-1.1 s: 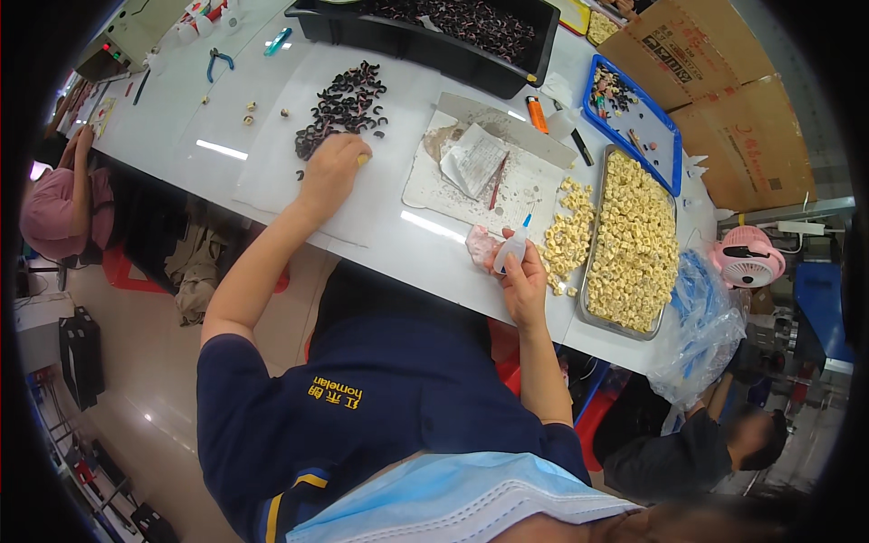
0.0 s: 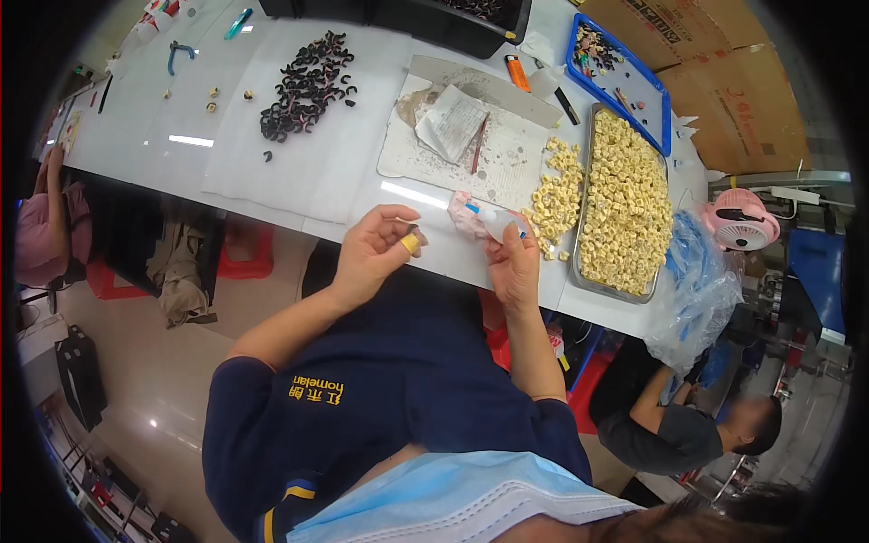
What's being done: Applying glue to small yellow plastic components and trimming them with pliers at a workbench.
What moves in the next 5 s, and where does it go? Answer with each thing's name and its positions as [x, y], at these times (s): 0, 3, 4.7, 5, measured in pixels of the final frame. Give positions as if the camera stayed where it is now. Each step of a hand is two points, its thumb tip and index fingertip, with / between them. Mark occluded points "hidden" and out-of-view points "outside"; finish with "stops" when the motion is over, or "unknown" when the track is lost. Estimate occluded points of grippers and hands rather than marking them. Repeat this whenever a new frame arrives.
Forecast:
glue bottle with blue nozzle: [500, 224] [483, 245] [494, 252] [505, 192]
right hand: [507, 223]/[504, 211] [468, 244]/[484, 237] [481, 251]/[494, 245] [511, 189]/[516, 184]

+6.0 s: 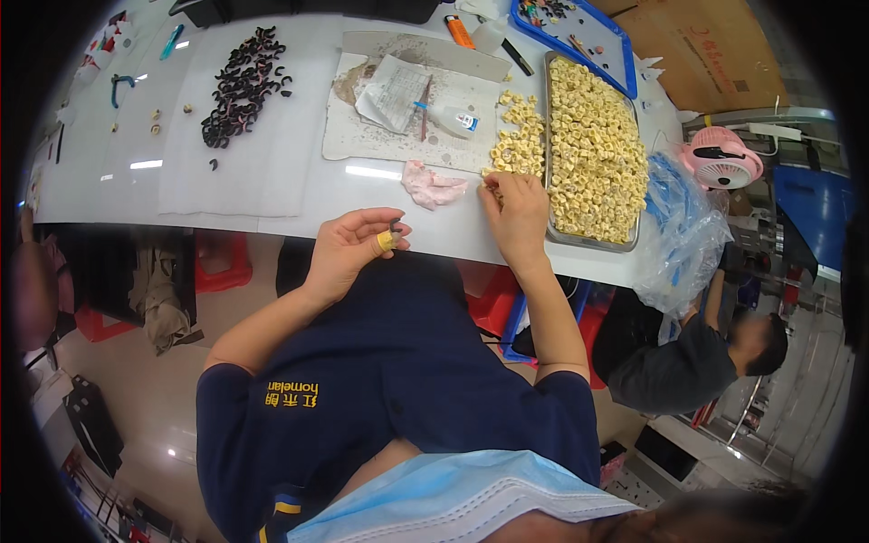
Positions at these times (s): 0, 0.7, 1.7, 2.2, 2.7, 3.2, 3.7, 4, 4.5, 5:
small black curved plastic piece: [396, 227] [391, 224] [408, 234] [406, 248] [405, 251] [410, 239] [400, 222] [387, 213] [168, 121] [152, 121]
small yellow plastic component: hidden [430, 215] [420, 237] [413, 250] [411, 253] [413, 240] [400, 223] [388, 214] [168, 121] [152, 121]
left hand: [391, 235]/[398, 213] [387, 232]/[395, 209] [400, 236]/[415, 217] [404, 252]/[419, 196] [403, 250]/[415, 192] [401, 237]/[415, 191] [384, 219]/[394, 193] [364, 209]/[372, 187] [176, 118]/[169, 110] [204, 164]/[214, 148]
right hand: [488, 188]/[493, 177] [430, 229]/[425, 207] [424, 237]/[414, 218] [410, 253]/[402, 233] [408, 264]/[399, 239] [412, 251]/[420, 215] [412, 235]/[418, 194] [392, 229]/[401, 194] [427, 190]/[430, 173] [447, 178]/[447, 169]

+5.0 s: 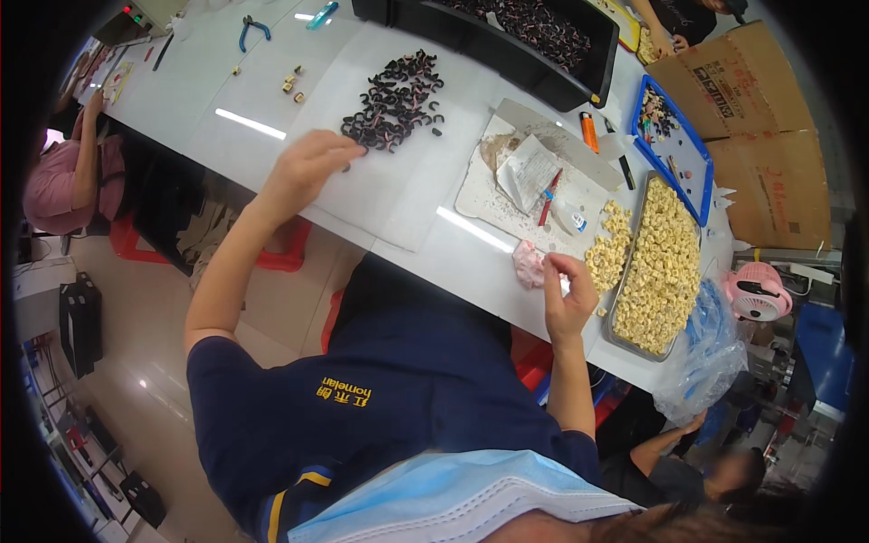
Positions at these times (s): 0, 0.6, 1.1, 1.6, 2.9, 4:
glue bottle with blue nozzle: [566, 213] [559, 218] [555, 230] [551, 292] [545, 307] [544, 308]
small black curved plastic piece: [346, 167] [413, 215] [470, 258] [482, 276] [485, 285] [486, 284]
left hand: [335, 160]/[353, 151] [441, 250]/[447, 238] [464, 265]/[470, 243] [478, 283]/[486, 264] [481, 293]/[491, 272] [482, 294]/[491, 272]
right hand: [551, 266]/[554, 259] [549, 227]/[568, 207] [541, 240]/[558, 225] [546, 299]/[558, 281] [535, 316]/[555, 301] [533, 316]/[553, 301]

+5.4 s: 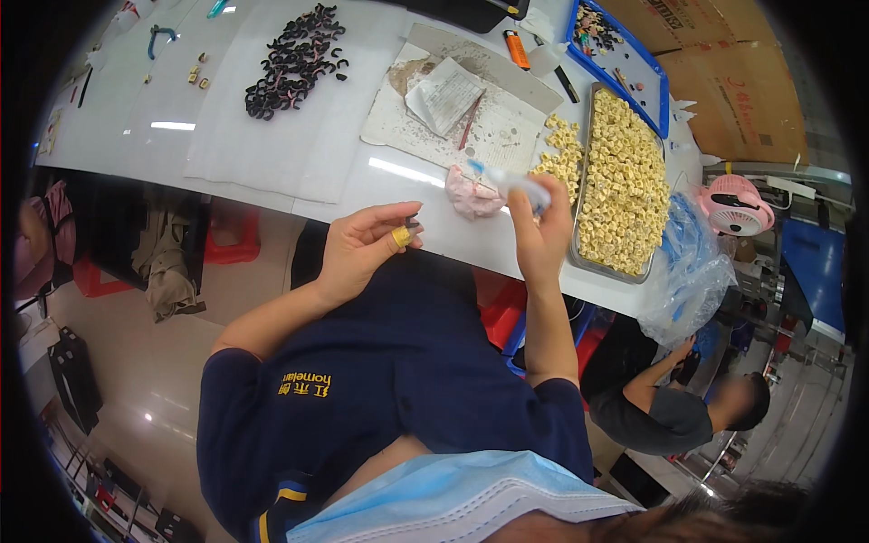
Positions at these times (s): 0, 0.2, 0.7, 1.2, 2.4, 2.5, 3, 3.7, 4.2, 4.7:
glue bottle with blue nozzle: [517, 187] [496, 143] [497, 226] [491, 231] [493, 136] stops
small black curved plastic piece: [411, 224] [411, 225] [404, 218] [409, 221] [417, 225] [416, 226] [431, 223] [431, 261] [433, 245] [426, 228]
small yellow plastic component: hidden hidden hidden hidden [552, 123] [547, 122] [446, 232] [436, 261] [434, 248] [426, 230]
left hand: [405, 234]/[415, 205] [402, 236]/[412, 207] [398, 228]/[407, 199] [400, 231]/[410, 202] [408, 235]/[423, 211] [412, 235]/[427, 212] [420, 233]/[435, 211] [429, 266]/[438, 250] [429, 246]/[429, 203] [416, 220]/[420, 211]
right hand: [509, 192]/[523, 180] [491, 144]/[503, 140] [492, 233]/[502, 213] [483, 238]/[495, 219] [552, 137]/[548, 130] [542, 142]/[540, 131] [443, 240]/[455, 218] [432, 283]/[439, 251] [426, 265]/[441, 234] [434, 241]/[448, 217]

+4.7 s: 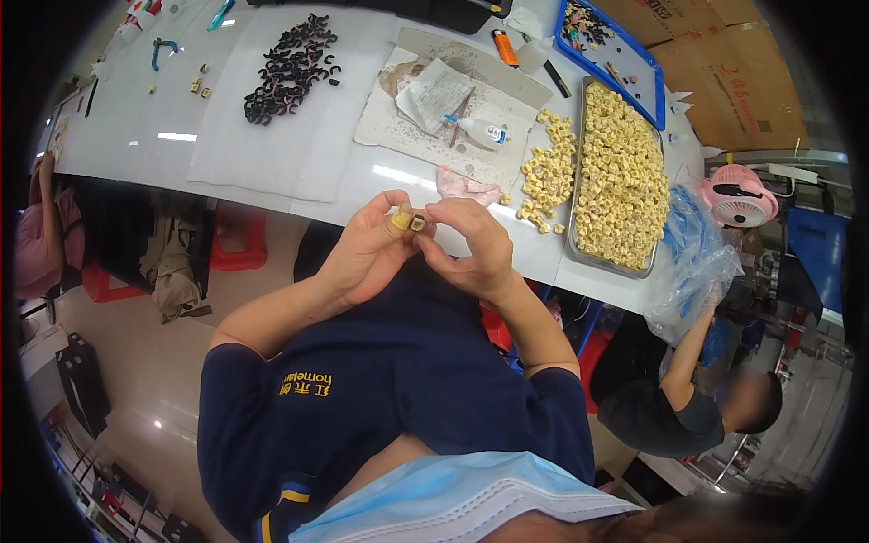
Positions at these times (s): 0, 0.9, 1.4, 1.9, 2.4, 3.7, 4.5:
glue bottle with blue nozzle: [482, 130] [482, 130] [482, 130] [482, 135] [477, 188] [482, 231] [483, 232]
small black curved plastic piece: [417, 223] [240, 126] [181, 98] stops
small yellow plastic component: [417, 224] [240, 126] [181, 98] stops
small black curved plastic piece: hidden hidden hidden [231, 88] [389, 193] hidden [411, 221]
left hand: [404, 212]/[409, 204] [207, 102]/[202, 97] [253, 83]/[265, 66] [231, 94]/[238, 76] [379, 198]/[390, 182] unknown
right hand: [424, 234]/[434, 208] [453, 189]/[462, 167] [484, 173]/[487, 160] [481, 147]/[490, 126] [473, 199]/[480, 181] [469, 238]/[488, 221] [469, 237]/[487, 223]

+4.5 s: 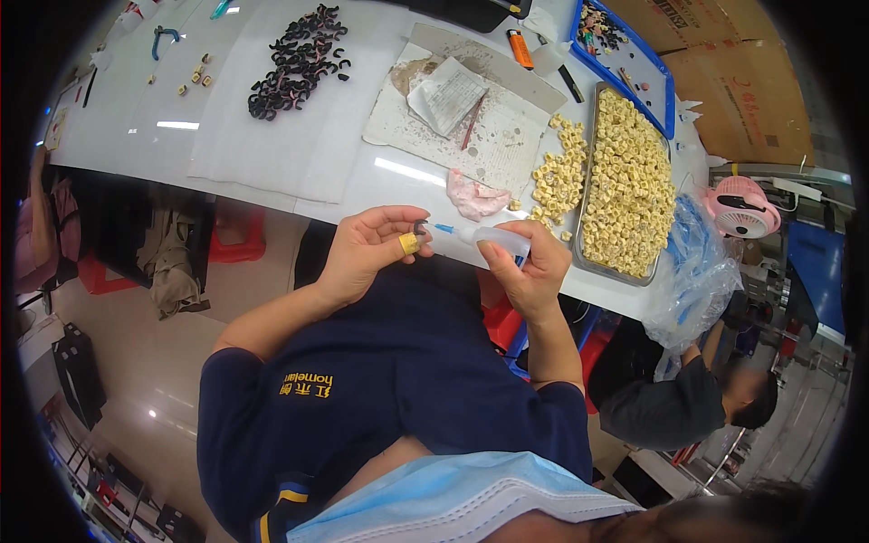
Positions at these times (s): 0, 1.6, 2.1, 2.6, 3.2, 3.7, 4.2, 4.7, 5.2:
glue bottle with blue nozzle: [494, 240] [493, 248] [494, 247] [491, 244] [496, 143] stops
small black curved plastic piece: [421, 227] hidden [417, 225] [414, 224] [409, 222] [429, 229] [435, 239] [439, 247] [431, 273]
small yellow plastic component: hidden hidden hidden hidden hidden hidden [457, 249] [445, 252] [436, 276]
right hand: [480, 246]/[498, 232] [479, 254]/[496, 240] [480, 252]/[498, 239] [482, 246]/[499, 234] [519, 162]/[533, 148] [552, 203]/[553, 191] [458, 257]/[460, 232] [445, 254]/[443, 230] [432, 289]/[431, 263]

